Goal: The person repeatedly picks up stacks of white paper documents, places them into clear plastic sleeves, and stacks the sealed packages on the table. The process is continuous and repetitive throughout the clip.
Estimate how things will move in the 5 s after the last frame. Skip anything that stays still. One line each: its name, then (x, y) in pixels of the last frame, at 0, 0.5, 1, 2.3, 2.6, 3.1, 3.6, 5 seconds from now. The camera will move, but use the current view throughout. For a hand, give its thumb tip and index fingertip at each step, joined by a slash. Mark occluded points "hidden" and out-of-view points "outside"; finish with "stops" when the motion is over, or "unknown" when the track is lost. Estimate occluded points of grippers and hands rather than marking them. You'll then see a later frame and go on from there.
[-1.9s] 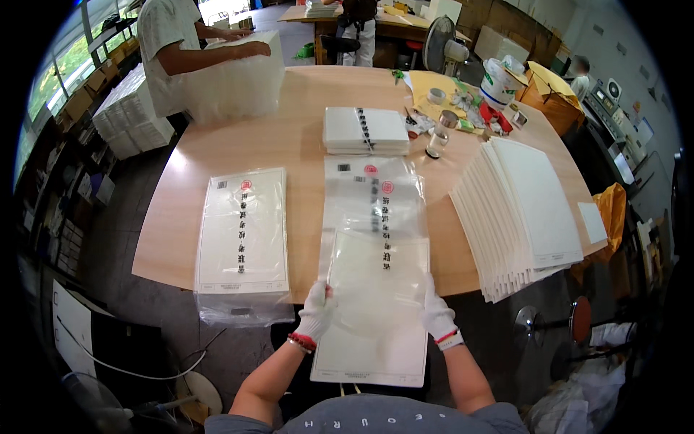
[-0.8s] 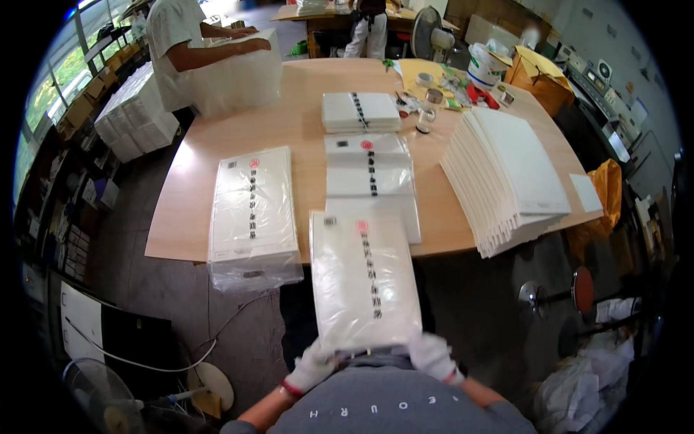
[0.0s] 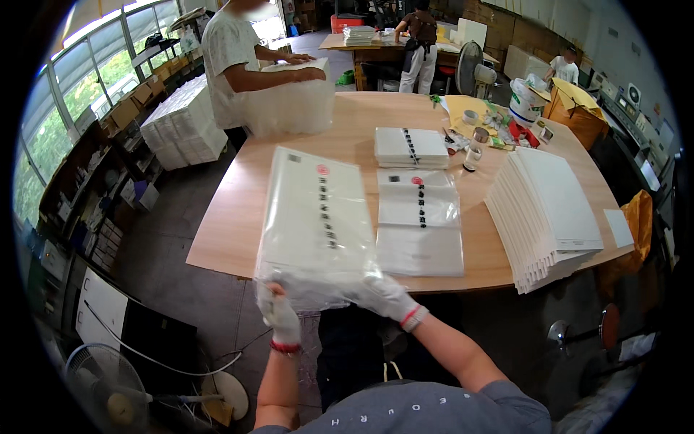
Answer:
clear printed plastic sleeve: (319, 225) (302, 238) stops
white paper bundle: (319, 217) (303, 231) stops
clear printed plastic sleeve: (419, 220) (419, 220) (417, 225) (427, 214) (437, 213) (429, 225) (429, 225) (418, 300)
white paper bundle: (557, 197) (557, 197) (557, 197) (557, 197) (555, 200) (524, 259) (531, 263) (416, 308)
left hand: (275, 293)/(284, 296) (353, 323)/(353, 319) (423, 278)/(420, 273) (432, 234)/(431, 212) (443, 250)/(446, 231) (496, 284)/(495, 280) (473, 308)/(482, 274) (364, 364)/(365, 358)
right hand: (370, 286)/(362, 281) (392, 325)/(387, 326) (434, 329)/(429, 327) (480, 278)/(480, 268) (555, 244)/(565, 221) (531, 314)/(532, 300) (499, 308)/(508, 296) (451, 367)/(460, 343)

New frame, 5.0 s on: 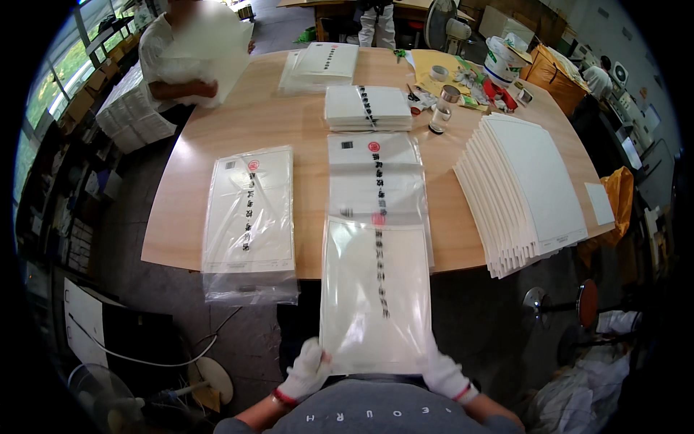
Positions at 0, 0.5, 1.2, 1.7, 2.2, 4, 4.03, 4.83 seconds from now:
clear printed plastic sleeve: (377, 293) (370, 304) (253, 212) stops
white paper bundle: (377, 298) (371, 297) (253, 205) stops
white paper bundle: (539, 177) (539, 177) (539, 177) (539, 177) (539, 177) (487, 251) (490, 249) (373, 273)
left hand: (325, 357)/(325, 351) (339, 373)/(342, 372) (213, 287)/(215, 286) (383, 247)/(381, 239) (374, 207)/(376, 210) (448, 335)/(456, 293) (447, 338)/(454, 300) (377, 269)/(382, 253)
right hand: (418, 360)/(428, 333) (442, 358)/(438, 350) (297, 283)/(297, 287) (411, 304)/(406, 300) (404, 238)/(404, 239) (477, 298)/(482, 274) (472, 296)/(481, 276) (417, 250)/(429, 236)

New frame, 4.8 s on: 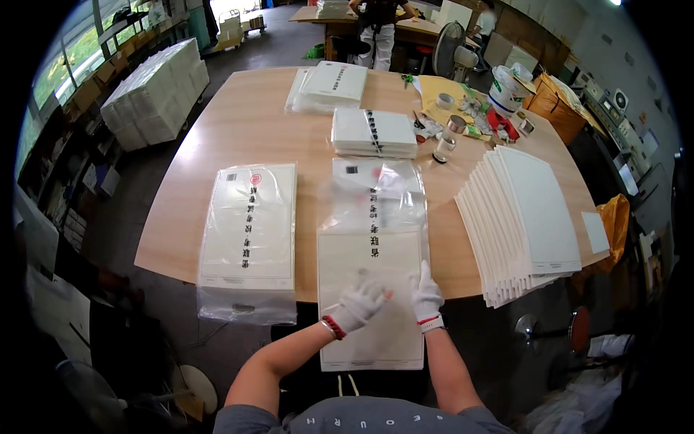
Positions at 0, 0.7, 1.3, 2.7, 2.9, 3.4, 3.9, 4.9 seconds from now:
clear printed plastic sleeve: (373, 230) (368, 305) (364, 322) (252, 230) stops
white paper bundle: (371, 298) (366, 323) (365, 314) (253, 224) stops
clear printed plastic sleeve: hidden (381, 217) (381, 217) (385, 222) (382, 222) (389, 222) (390, 235) (390, 235)
white paper bundle: (539, 208) (539, 208) (539, 208) (539, 208) (539, 208) (539, 208) (539, 208) (507, 283)
left hand: (376, 295)/(382, 280) (321, 362)/(314, 357) (340, 395)/(343, 394) (384, 258)/(381, 258) (381, 246)/(379, 250) (396, 207)/(399, 202) (455, 368)/(468, 352) (473, 309)/(477, 301)
right hand: (415, 279)/(428, 265) (409, 363)/(424, 333) (426, 377)/(424, 366) (393, 301)/(388, 298) (397, 264)/(393, 262) (380, 239)/(386, 231) (518, 276)/(534, 255) (519, 333)/(519, 326)

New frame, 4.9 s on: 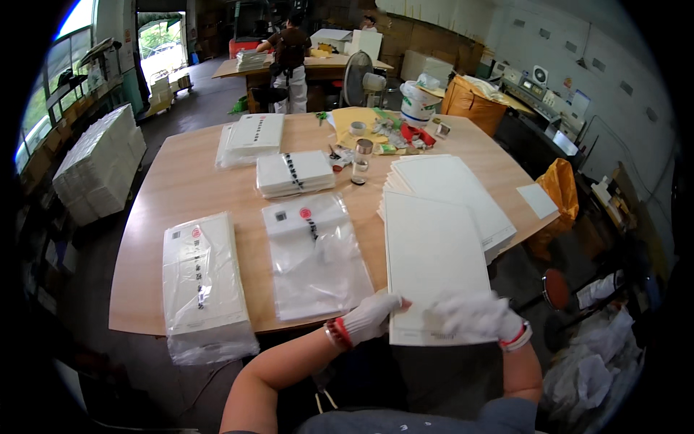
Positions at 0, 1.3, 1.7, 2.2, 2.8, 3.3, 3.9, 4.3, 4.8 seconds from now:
clear printed plastic sleeve: (317, 255) (321, 249) (324, 273) (326, 340) (330, 336) (198, 281) stops
white paper bundle: (436, 267) (341, 312) (333, 334) (328, 343) (330, 331) (197, 274) stops
left hand: (407, 297)/(412, 291) (336, 304)/(342, 287) (286, 324)/(282, 314) (301, 414)/(298, 404) (321, 402)/(318, 400) (166, 336)/(168, 334) (329, 309)/(328, 300) (332, 279)/(329, 285) (333, 244)/(332, 234)
right hand: (456, 304)/(455, 298) (370, 280)/(383, 266) (373, 310)/(385, 286) (386, 392)/(390, 370) (394, 371)/(385, 370) (243, 342)/(238, 340) (358, 346)/(354, 344) (339, 292)/(336, 292) (322, 273)/(323, 262)

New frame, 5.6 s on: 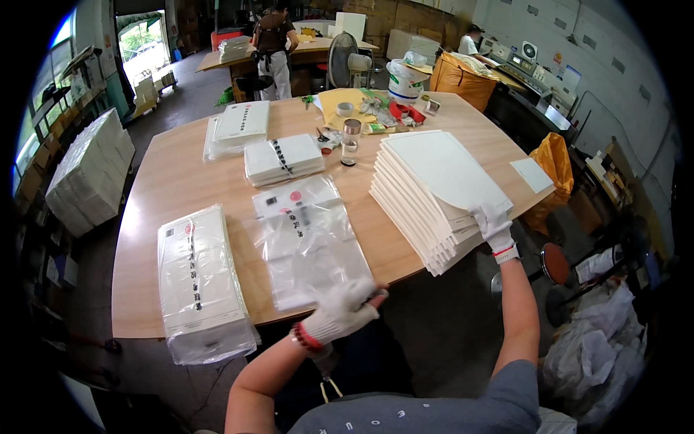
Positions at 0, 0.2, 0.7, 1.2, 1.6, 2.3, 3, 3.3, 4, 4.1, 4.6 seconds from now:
clear printed plastic sleeve: (309, 245) (309, 245) (309, 245) (298, 245) (302, 243) (321, 331) (273, 307) (188, 282) (194, 280) stops
white paper bundle: (450, 177) (441, 210) (412, 254) (342, 279) (323, 305) (321, 331) (271, 298) (186, 275) (193, 274) stops
left hand: (377, 298)/(380, 288) (409, 282)/(414, 276) (401, 336)/(394, 298) (362, 282)/(360, 258) (313, 302)/(316, 286) (313, 420)/(312, 403) (250, 403)/(264, 394) (165, 342)/(166, 339) (321, 275)/(317, 270) (317, 270)/(314, 268) (291, 234)/(292, 234)
right hand: (469, 212)/(472, 205) (441, 269)/(441, 265) (419, 293)/(413, 282) (380, 313)/(379, 301) (356, 277)/(360, 258) (391, 383)/(384, 372) (332, 337)/(320, 331) (239, 335)/(235, 335) (356, 329)/(351, 327) (353, 326)/(347, 324) (348, 278)/(355, 270)

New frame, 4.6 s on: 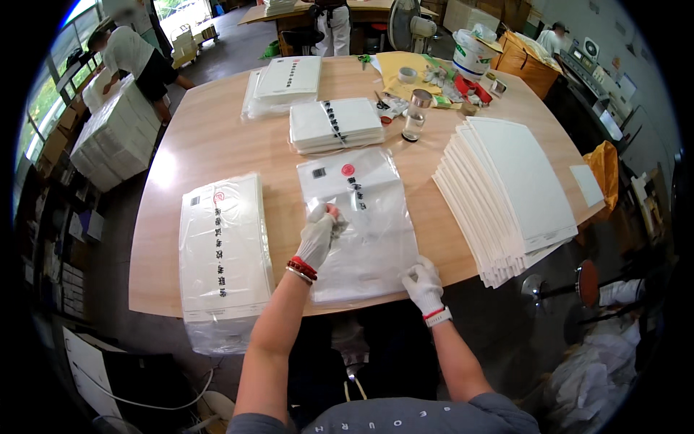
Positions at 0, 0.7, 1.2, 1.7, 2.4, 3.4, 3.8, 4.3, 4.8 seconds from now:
clear printed plastic sleeve: (358, 222) (364, 242) (362, 252) (362, 252) (351, 234) (363, 340) (354, 347) (210, 265) (222, 258)
white paper bundle: (523, 181) (523, 181) (526, 218) (480, 269) (378, 300) (364, 337) (355, 335) (209, 256) (221, 251)
left hand: (343, 218)/(344, 218) (360, 259)/(354, 234) (468, 300)/(476, 284) (444, 358)/(449, 317) (410, 307)/(414, 280) (334, 414)/(334, 398) (351, 405)/(350, 408) (184, 323)/(184, 318) (330, 341)/(331, 334)
right hand: (399, 274)/(408, 267) (492, 266)/(503, 246) (514, 274)/(520, 269) (475, 321)/(475, 298) (417, 297)/(430, 282) (414, 402)/(408, 386) (461, 360)/(449, 361) (273, 327)/(271, 329) (362, 343)/(358, 342)

